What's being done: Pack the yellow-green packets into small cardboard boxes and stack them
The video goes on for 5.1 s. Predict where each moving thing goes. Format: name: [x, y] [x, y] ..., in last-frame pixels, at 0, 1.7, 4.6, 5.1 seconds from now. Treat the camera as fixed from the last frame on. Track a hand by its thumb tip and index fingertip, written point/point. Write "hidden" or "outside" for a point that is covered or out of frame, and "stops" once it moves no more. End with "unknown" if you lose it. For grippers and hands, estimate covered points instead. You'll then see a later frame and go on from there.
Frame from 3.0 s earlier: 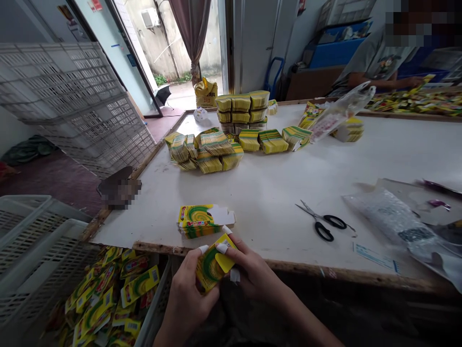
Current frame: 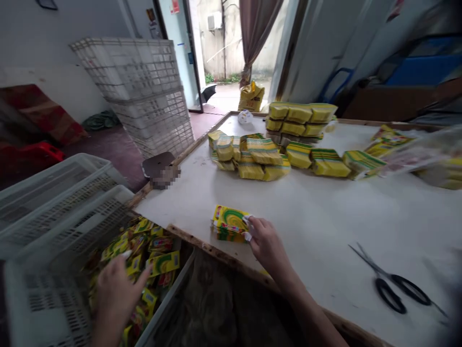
small yellow-green cardboard box: [232, 219] [231, 221] [249, 298] [252, 280]

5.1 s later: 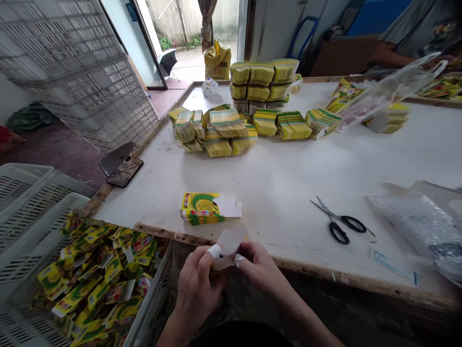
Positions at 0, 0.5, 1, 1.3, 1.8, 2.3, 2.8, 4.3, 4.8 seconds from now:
small yellow-green cardboard box: [225, 255] [227, 263] [226, 265] [229, 264] [230, 267] [227, 262] [223, 261] hidden hidden
small yellow-green cardboard box: [209, 205] [209, 205] [209, 205] [209, 205] [209, 205] [209, 205] [209, 205] [203, 203] [158, 268]
left hand: [219, 264]/[217, 251] [222, 270]/[217, 257] [228, 276]/[215, 247] [229, 277]/[223, 255] [228, 279]/[220, 249] [215, 278]/[216, 248] [219, 274]/[219, 243] unknown
right hand: [235, 260]/[231, 258] [238, 269]/[238, 266] [232, 274]/[234, 266] [230, 272]/[223, 257] [233, 265]/[226, 257] [241, 261]/[230, 241] [235, 268]/[227, 251] [223, 214]/[213, 201] [190, 303]/[185, 265]

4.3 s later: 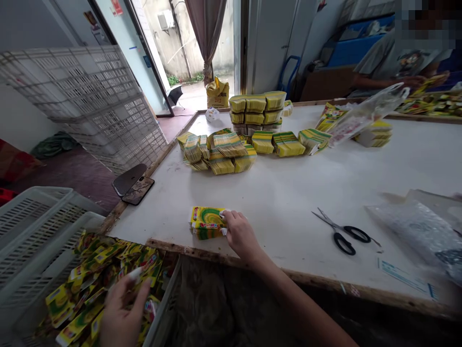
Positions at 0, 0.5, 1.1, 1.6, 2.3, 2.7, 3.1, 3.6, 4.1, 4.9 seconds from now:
small yellow-green cardboard box: [211, 217] [174, 276] [210, 277] [231, 271] [233, 267] [234, 269] [236, 268] [233, 270] [234, 279] [231, 269]
right hand: [230, 227]/[220, 214] [203, 312]/[198, 273] [235, 267]/[229, 273] [246, 256]/[251, 240] [243, 268]/[246, 272] [243, 268]/[245, 275] [249, 276]/[249, 274] [239, 282]/[233, 271] [233, 290]/[221, 263] [253, 273]/[234, 269]

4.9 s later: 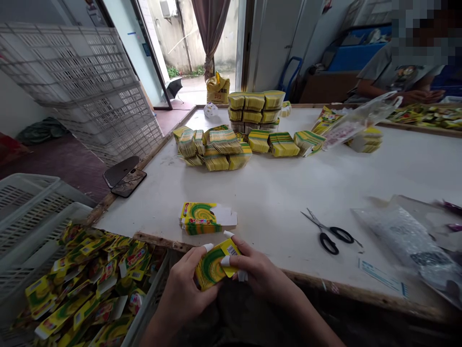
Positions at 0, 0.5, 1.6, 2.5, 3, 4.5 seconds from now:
small yellow-green cardboard box: [217, 264] [201, 261] hidden hidden hidden hidden
small yellow-green cardboard box: [206, 214] [206, 214] [167, 260] [215, 252] [218, 254] [216, 269]
left hand: [217, 276]/[213, 251] [198, 275]/[189, 250] [140, 266]/[177, 250] [215, 271]/[202, 242] [210, 266]/[209, 245] [223, 276]/[215, 244]
right hand: [239, 268]/[221, 264] [216, 263]/[215, 230] [182, 295]/[183, 262] [231, 244]/[235, 228] [228, 250]/[228, 257] [217, 280]/[209, 245]

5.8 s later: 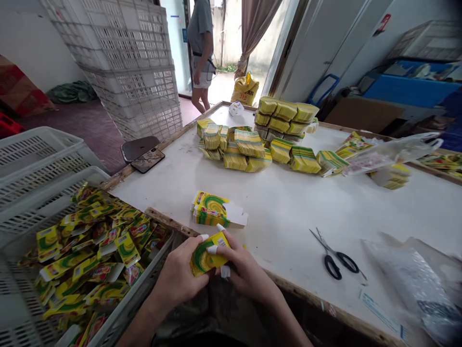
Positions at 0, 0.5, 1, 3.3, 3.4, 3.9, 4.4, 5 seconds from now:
small yellow-green cardboard box: [218, 207] [218, 207] [218, 207] [174, 251] [186, 248] [203, 284] [221, 266] [229, 255]
left hand: [209, 268]/[208, 240] [208, 261]/[197, 231] [197, 248]/[191, 238] [152, 249]/[181, 243] [161, 255]/[189, 238] [197, 299]/[210, 244] [218, 282]/[215, 249] [212, 261]/[224, 251]
right hand: [218, 270]/[208, 250] [226, 259]/[221, 239] [225, 248]/[224, 226] [183, 290]/[190, 258] [194, 273]/[200, 252] [224, 279]/[215, 284] [233, 251]/[232, 256] [233, 266]/[235, 265]

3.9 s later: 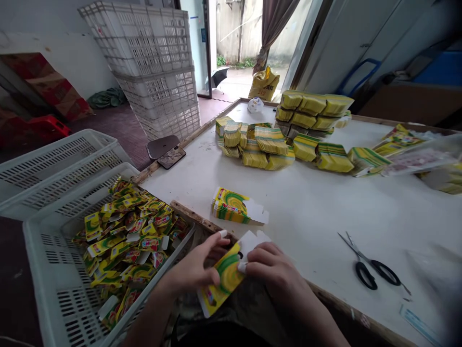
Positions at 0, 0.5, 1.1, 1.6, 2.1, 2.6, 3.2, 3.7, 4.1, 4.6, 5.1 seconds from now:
small yellow-green cardboard box: [227, 272] [245, 258] [253, 248] [246, 247] [250, 250] [256, 259] [242, 253] [245, 253] [196, 232] hidden hidden
small yellow-green cardboard box: [238, 205] [238, 205] [238, 205] [238, 205] [238, 205] [238, 205] [238, 205] [238, 205] [238, 205] [227, 212] [213, 238]
left hand: [225, 283]/[232, 236] [240, 273]/[238, 242] [234, 253]/[246, 244] [237, 257]/[237, 232] [240, 264]/[241, 251] [249, 277]/[248, 237] [238, 265]/[239, 242] [239, 266]/[242, 239] [199, 243]/[188, 222] [214, 246]/[201, 220] [193, 239]/[218, 233]
right hand: [247, 271]/[238, 274] [256, 245]/[254, 250] [255, 260]/[257, 259] [253, 261]/[250, 258] [249, 256]/[245, 250] [247, 268]/[247, 231] [252, 266]/[240, 237] [247, 269]/[249, 233] [239, 225]/[244, 207] [239, 229]/[241, 211] [220, 263]/[227, 246]

